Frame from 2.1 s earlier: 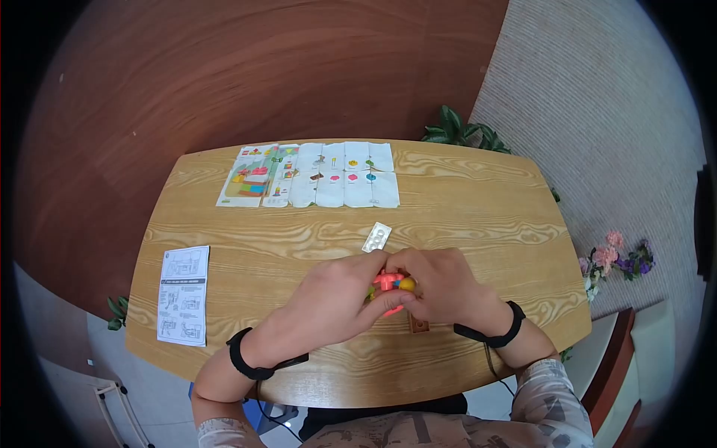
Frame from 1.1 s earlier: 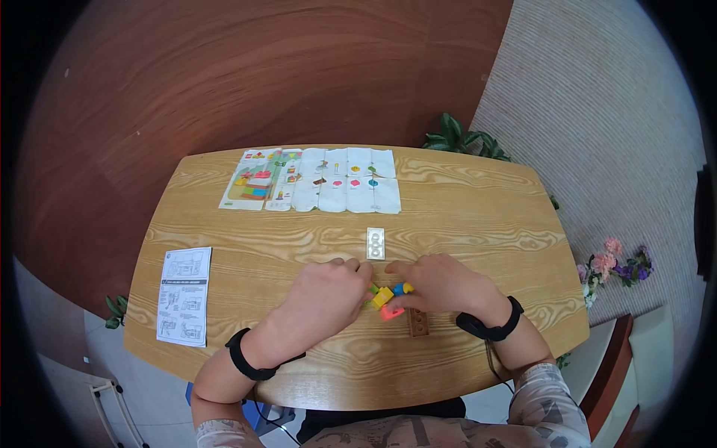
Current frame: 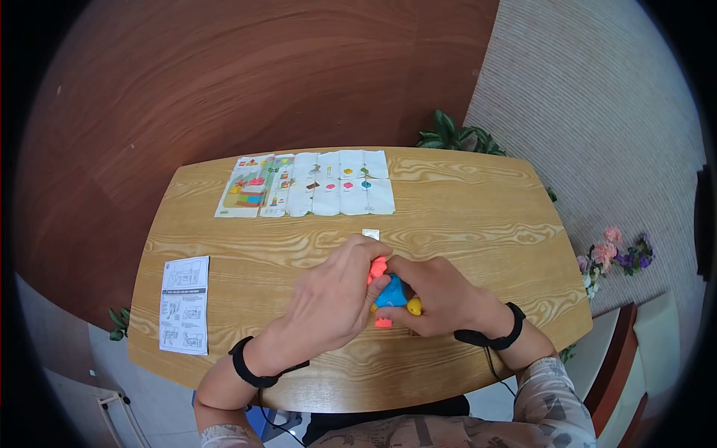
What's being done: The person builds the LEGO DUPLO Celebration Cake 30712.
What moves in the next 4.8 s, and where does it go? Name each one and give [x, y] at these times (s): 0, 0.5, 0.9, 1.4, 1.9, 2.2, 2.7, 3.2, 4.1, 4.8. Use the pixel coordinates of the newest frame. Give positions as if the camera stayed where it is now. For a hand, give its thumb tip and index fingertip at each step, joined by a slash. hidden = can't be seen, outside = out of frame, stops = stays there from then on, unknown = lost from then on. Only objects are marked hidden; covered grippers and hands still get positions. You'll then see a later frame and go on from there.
pink flower piece: [378, 268] [391, 278] [390, 282] [389, 281] [342, 248] [327, 253] [300, 263] stops
blue brick: [391, 293] [401, 277] [399, 281] [397, 280] [346, 257] [328, 265] [303, 276] stops
yellow-tipped candle piece: [414, 306] [415, 287] [414, 297] [413, 298] [407, 293] [409, 305] [417, 314] [409, 312] [403, 312] [401, 301]
green brick with number 3: [366, 295] [366, 295] [366, 295] [366, 295] [366, 295] [366, 295] [366, 295] [372, 299] [383, 305] [377, 298]
left hand: [383, 279]/[382, 253] [392, 291]/[393, 255] [395, 297]/[395, 259] [394, 297]/[393, 256] [349, 265]/[328, 247] [309, 277]/[303, 257] [361, 322]/[361, 279] [355, 309]/[361, 290] [374, 312]/[371, 294] [380, 306]/[370, 286]
right hand: [380, 316]/[382, 279] [382, 296]/[391, 269] [392, 305]/[392, 275] [391, 308]/[390, 266] [388, 310]/[401, 268] [402, 322]/[411, 288] [411, 333]/[419, 298] [405, 331]/[411, 295] [394, 320]/[401, 302] [393, 311]/[399, 294]

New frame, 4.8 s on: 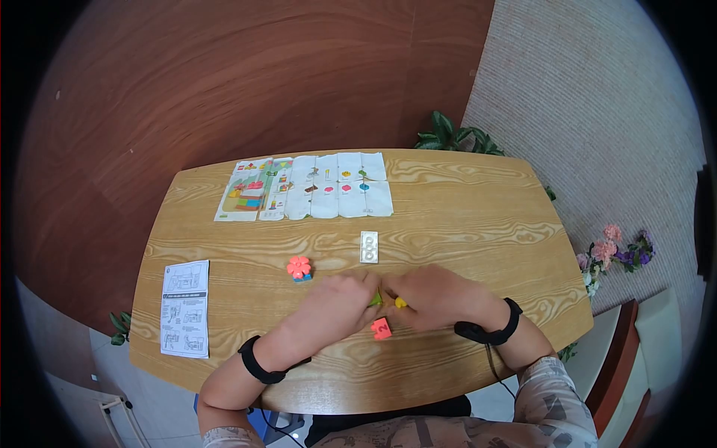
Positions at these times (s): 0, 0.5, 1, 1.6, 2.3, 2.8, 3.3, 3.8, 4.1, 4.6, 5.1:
yellow-tipped candle piece: [400, 302] [431, 268] [439, 272] [442, 283] [451, 279] [448, 276] [444, 274] [432, 289] [431, 297] [438, 303] [446, 296]
green brick with number 3: [375, 299] [369, 268] [376, 273] [365, 264] [379, 279] [382, 282] [369, 266] [383, 283] [383, 288] [386, 291] [383, 284]
yellow brick: hidden [391, 259] [400, 266] [401, 268] [408, 269] [410, 268] [397, 270] [404, 310] [404, 310] [406, 320] [405, 312]
brown plate: hidden [415, 255] [422, 261] [426, 263] [434, 262] [431, 273] [421, 256] [409, 271] [409, 280] [415, 288] [420, 277]
left hand: [379, 307]/[369, 287] [386, 282]/[375, 247] [393, 292]/[381, 251] [378, 279]/[372, 246] [388, 293]/[392, 250] [388, 296]/[387, 260] [384, 289]/[381, 233] [396, 306]/[391, 262] [395, 309]/[390, 268] [398, 314]/[395, 272] [396, 308]/[394, 264]
right hand: [392, 312]/[398, 296] [398, 267]/[407, 261] [401, 271]/[407, 260] [405, 279]/[410, 256] [408, 278]/[411, 258] [408, 269]/[399, 266] [404, 273]/[402, 243] [392, 303]/[395, 232] [392, 311]/[388, 239] [398, 318]/[386, 244] [401, 307]/[400, 247]

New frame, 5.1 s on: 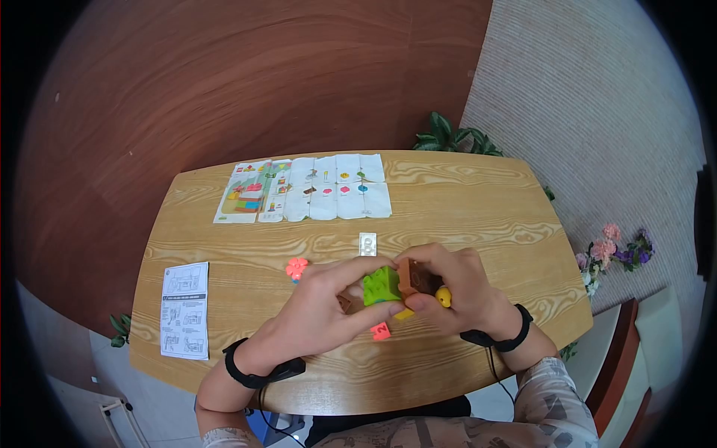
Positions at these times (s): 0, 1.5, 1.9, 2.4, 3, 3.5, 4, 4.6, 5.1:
yellow-tipped candle piece: [444, 297] [436, 309] [438, 306] [438, 302] [432, 307] [437, 312] [448, 312] [445, 296] [430, 299]
green brick with number 3: [381, 286] [383, 298] [381, 292] [377, 283] [371, 271] [376, 274] [378, 279] [378, 282] [377, 295]
yellow brick: [403, 312] hidden hidden hidden [393, 280] [401, 278] [408, 283] [403, 281] hidden
brown plate: [417, 278] [405, 287] [407, 284] [410, 281] [408, 290] [417, 301] [430, 303] [423, 283] [405, 292]
left hand: [394, 308]/[391, 265] [401, 317]/[395, 274] [399, 313]/[391, 267] [393, 305]/[391, 255] [388, 290]/[380, 246] [390, 293]/[390, 262] [396, 303]/[399, 265] [392, 301]/[377, 236] [389, 315]/[366, 224]
right hand: [399, 308]/[398, 248] [393, 308]/[385, 251] [395, 303]/[387, 247] [393, 312]/[397, 251] [390, 314]/[390, 257] [396, 317]/[407, 278] [395, 315]/[410, 279] [394, 310]/[404, 263] [394, 315]/[383, 271]

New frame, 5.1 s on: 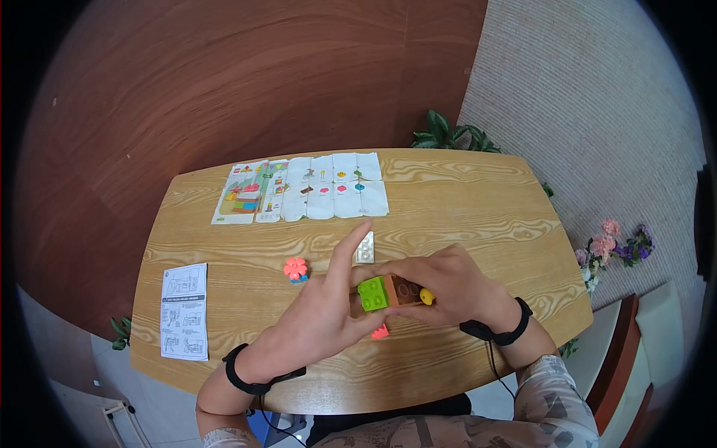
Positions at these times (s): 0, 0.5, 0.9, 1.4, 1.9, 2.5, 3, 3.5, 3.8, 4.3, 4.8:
yellow-tipped candle piece: [427, 297] [423, 298] [441, 291] [449, 283] [443, 287] [442, 287] [450, 282] [442, 290] [436, 292] [438, 293] [442, 286]
green brick with number 3: [373, 293] [374, 290] [390, 278] [401, 286] [398, 295] [398, 297] [369, 292] [353, 279] [360, 278] [386, 282] [390, 271]
brown plate: [401, 290] [402, 293] [421, 283] [430, 269] [423, 273] [420, 275] [428, 275] [421, 283] [416, 287] [418, 285] [422, 278]
left hand: [386, 314]/[361, 223] [380, 310]/[372, 237] [390, 305]/[379, 242] [393, 306]/[398, 249] [398, 313]/[391, 265] [389, 318]/[391, 270] [376, 302]/[382, 264] [367, 291]/[363, 253] [365, 298]/[371, 254] [388, 307]/[378, 254] [391, 302]/[386, 245]
right hand: [390, 313]/[379, 269] [388, 314]/[388, 266] [392, 306]/[400, 253] [398, 294]/[401, 259] [394, 303]/[395, 271] [397, 314]/[392, 275] [404, 308]/[394, 274] [397, 314]/[391, 280] [389, 316]/[390, 278] [389, 314]/[403, 254] [394, 300]/[400, 239]

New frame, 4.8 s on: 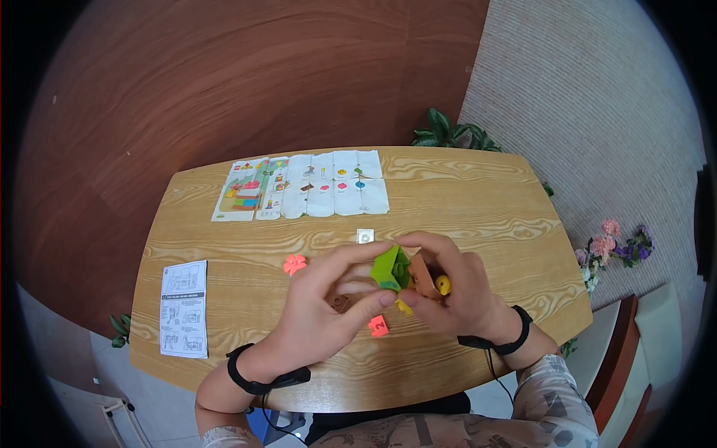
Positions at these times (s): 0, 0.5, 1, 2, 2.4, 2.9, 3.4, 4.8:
yellow-tipped candle piece: [443, 284] [433, 289] [429, 295] [435, 300] [432, 306] [421, 305] [411, 304] [439, 303]
green brick with number 3: [391, 269] [390, 274] [397, 290] [402, 297] [405, 312] [398, 302] [397, 285] [389, 305]
yellow brick: [403, 306] [393, 306] [393, 313] [398, 318] [400, 328] [394, 325] [400, 301] [417, 302]
brown plate: [422, 276] [413, 279] [416, 278] [423, 282] [421, 296] [411, 286] hidden [403, 287]
left hand: [392, 300]/[387, 243] [391, 313]/[380, 249] [391, 313]/[392, 256] [394, 313]/[404, 269] [398, 319]/[402, 277] [400, 317]/[392, 270] [380, 298]/[384, 256] [399, 326]/[386, 274]
right hand: [395, 298]/[401, 236] [385, 297]/[394, 239] [382, 312]/[402, 275] [403, 318]/[407, 282] [398, 324]/[398, 286] [392, 316]/[390, 285] [378, 307]/[398, 272] [393, 322]/[409, 284]

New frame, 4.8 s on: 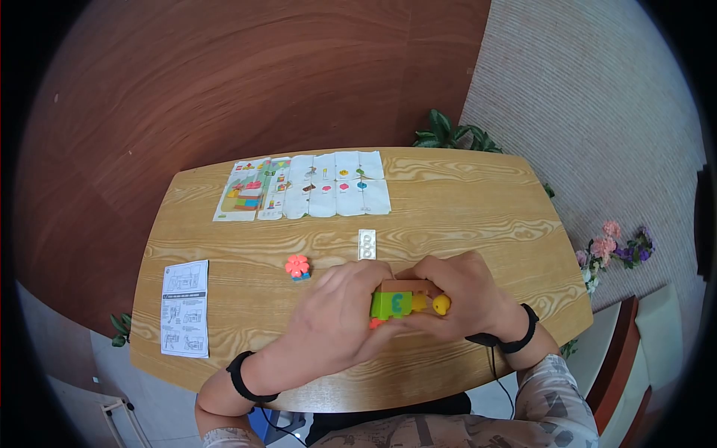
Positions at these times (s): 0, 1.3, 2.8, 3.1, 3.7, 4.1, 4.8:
yellow-tipped candle piece: [441, 304] [438, 289] [433, 308] [430, 312] [451, 303] [450, 301] [384, 310]
green brick with number 3: [391, 305] [389, 298] [375, 295] [369, 298] [371, 302] [369, 304] [329, 278]
yellow brick: [419, 302] [410, 287] [408, 289] [402, 293] [410, 298] [407, 299] [354, 261]
brown plate: [406, 287] [403, 268] hidden hidden [387, 281] [386, 282] hidden
left hand: [401, 326]/[388, 274] [378, 303]/[386, 268] [395, 312]/[390, 271] [398, 315]/[389, 276] [394, 321]/[387, 276] [392, 323]/[386, 280] [356, 274]/[338, 247]
right hand: [396, 322]/[411, 284] [398, 305]/[396, 261] [404, 306]/[397, 263] [393, 314]/[396, 265] [404, 319]/[411, 276] [403, 324]/[410, 279] [371, 308]/[354, 283]

